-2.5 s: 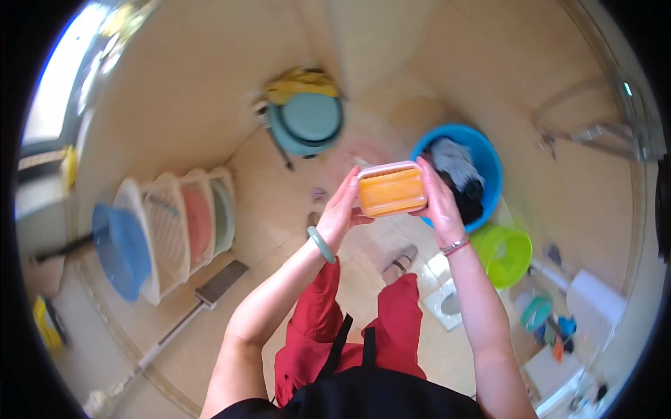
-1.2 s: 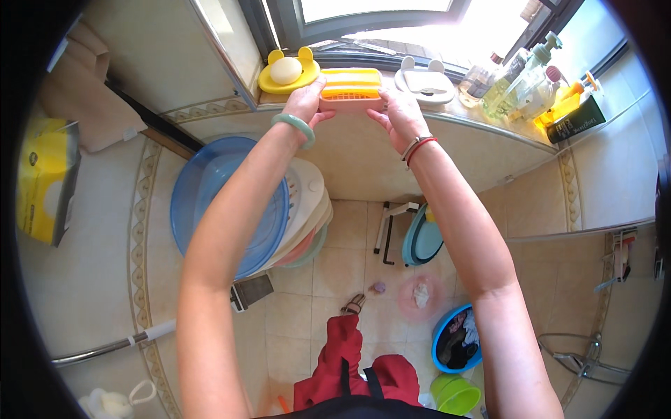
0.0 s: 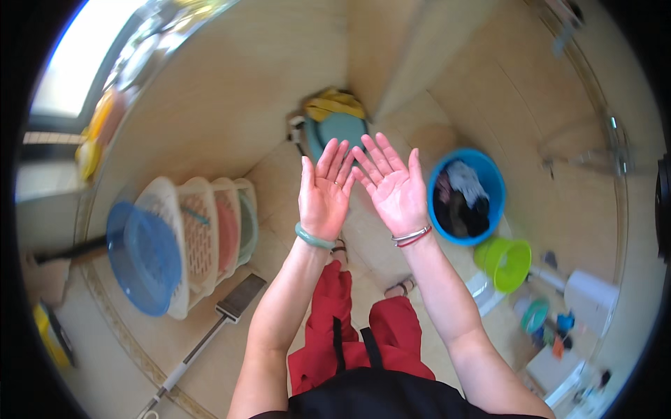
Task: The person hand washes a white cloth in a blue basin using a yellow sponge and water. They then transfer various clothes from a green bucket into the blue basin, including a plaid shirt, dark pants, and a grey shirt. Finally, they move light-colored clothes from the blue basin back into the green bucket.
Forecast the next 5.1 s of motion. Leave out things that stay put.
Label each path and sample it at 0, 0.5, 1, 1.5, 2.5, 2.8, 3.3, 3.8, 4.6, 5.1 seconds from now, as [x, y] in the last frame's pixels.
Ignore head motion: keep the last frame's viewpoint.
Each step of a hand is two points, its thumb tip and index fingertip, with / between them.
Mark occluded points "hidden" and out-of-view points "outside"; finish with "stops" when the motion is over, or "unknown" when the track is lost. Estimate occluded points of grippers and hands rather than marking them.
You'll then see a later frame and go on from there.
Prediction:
lime green bucket: [504, 263] [504, 263] [504, 263] [504, 263] [502, 266] [485, 272] stops
white and yellow clothes bundle: hidden [511, 254] [511, 254] [511, 254] [511, 254] [511, 254] [490, 259] [497, 287] [509, 281] [503, 281]
left hand: [305, 158]/[335, 142] [504, 252]/[511, 252] [513, 258]/[513, 264] [507, 253]/[503, 258] [494, 256]/[487, 254] [477, 257]/[469, 252] [473, 257]/[464, 254] [484, 267]/[481, 273] [489, 287]/[486, 283] [497, 261]/[495, 264]
right hand: [419, 151]/[379, 136] [525, 288]/[523, 269] [518, 297]/[517, 282] [503, 279]/[500, 269] [475, 272]/[475, 270] [457, 280]/[457, 276] [477, 249]/[478, 250] [490, 300]/[488, 296] [501, 299]/[498, 294] [514, 300]/[510, 291]

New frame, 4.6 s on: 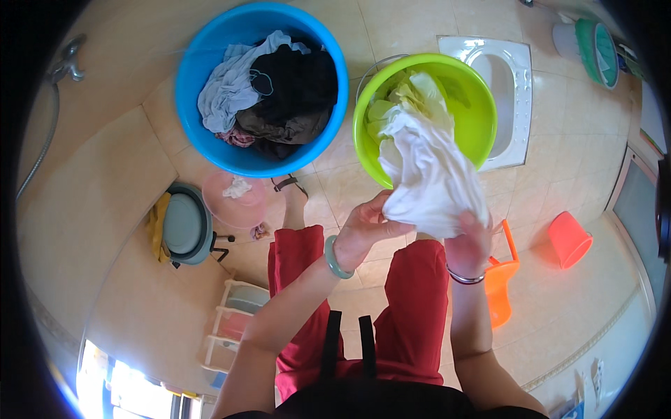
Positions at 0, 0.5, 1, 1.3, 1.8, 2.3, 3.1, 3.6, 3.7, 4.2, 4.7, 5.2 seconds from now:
white and yellow clothes bundle: [428, 168] [383, 213] [254, 86] [246, 63] [250, 37] stops
beige garment: [419, 105] [419, 105] [419, 105] [419, 105] [419, 105] [400, 104] [356, 140] [231, 86] [226, 73] stops
long white garment: hidden hidden hidden hidden hidden [394, 106] [394, 106] [394, 106] [394, 106] [394, 106] [415, 122] [433, 209]
left hand: [401, 217]/[404, 191] [344, 166]/[371, 149] [233, 114]/[219, 91] [199, 83]/[212, 76] [329, 102]/[348, 89] [387, 122]/[375, 120] [315, 136]/[304, 119] [187, 120]/[178, 111] [196, 118]/[189, 108] [383, 135]/[377, 127] [394, 132]/[381, 134] [421, 157]/[414, 142]
right hand: [466, 208]/[463, 175] [487, 215]/[450, 198] [282, 77]/[297, 46] [268, 63]/[290, 39] [403, 104]/[380, 98] [392, 120]/[410, 99] [394, 150]/[395, 131] [246, 84]/[259, 59] [261, 83]/[268, 63] [412, 135]/[412, 131] [427, 143]/[426, 142] [459, 263]/[454, 227]

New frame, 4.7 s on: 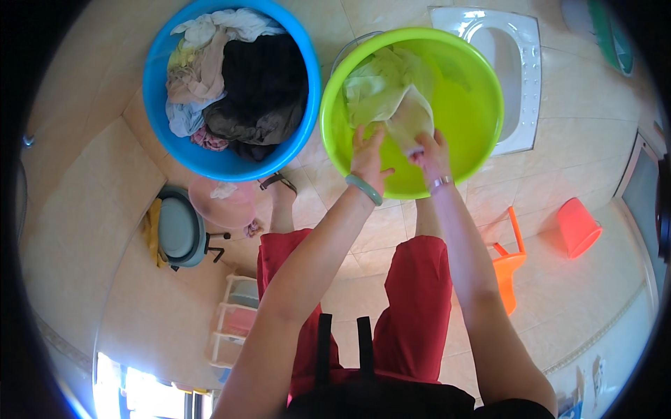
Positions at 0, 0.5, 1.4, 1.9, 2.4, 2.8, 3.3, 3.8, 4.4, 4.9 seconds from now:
long white garment: [404, 113] [420, 230] [231, 197] [220, 94] stops
white cloth: hidden [375, 93] [375, 93] [375, 93] [375, 93] [396, 86] [416, 158] [382, 182] [199, 109] [205, 106]
left hand: [379, 125]/[366, 125] [411, 156]/[406, 135] [159, 226]/[181, 198] [172, 159]/[181, 143] [280, 136]/[307, 108] [370, 137]/[370, 124] [380, 130]/[369, 128] [327, 151]/[342, 135] [148, 128]/[166, 112] [270, 132]/[276, 118]
right hand: [421, 134]/[421, 132] [448, 294]/[447, 248] [255, 160]/[247, 139] [209, 111]/[214, 91] [387, 103]/[375, 97] [376, 92]/[411, 86] [442, 163]/[435, 146] [390, 175]/[396, 135] [178, 123]/[198, 80] [377, 108]/[375, 101]

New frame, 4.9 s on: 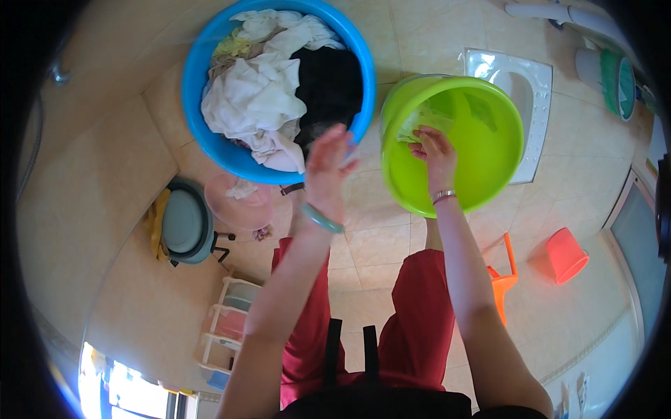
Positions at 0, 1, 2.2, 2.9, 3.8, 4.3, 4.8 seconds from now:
lime green bucket: [453, 145] [453, 145] [453, 145] [453, 145] [492, 141] [515, 156] [522, 196]
white cloth: [419, 124] [442, 178] [265, 67] [281, 57] stops
left hand: [337, 142]/[338, 130] [423, 142]/[417, 135] [291, 104]/[278, 74] [324, 107]/[314, 79] [420, 163]/[417, 137] [473, 169]/[453, 148] [509, 172]/[499, 161]
right hand: [421, 134]/[418, 128] [458, 214]/[462, 185] [297, 113]/[304, 72] [350, 153]/[348, 119] [445, 203]/[447, 186] [510, 217]/[509, 217] [531, 203]/[528, 205]

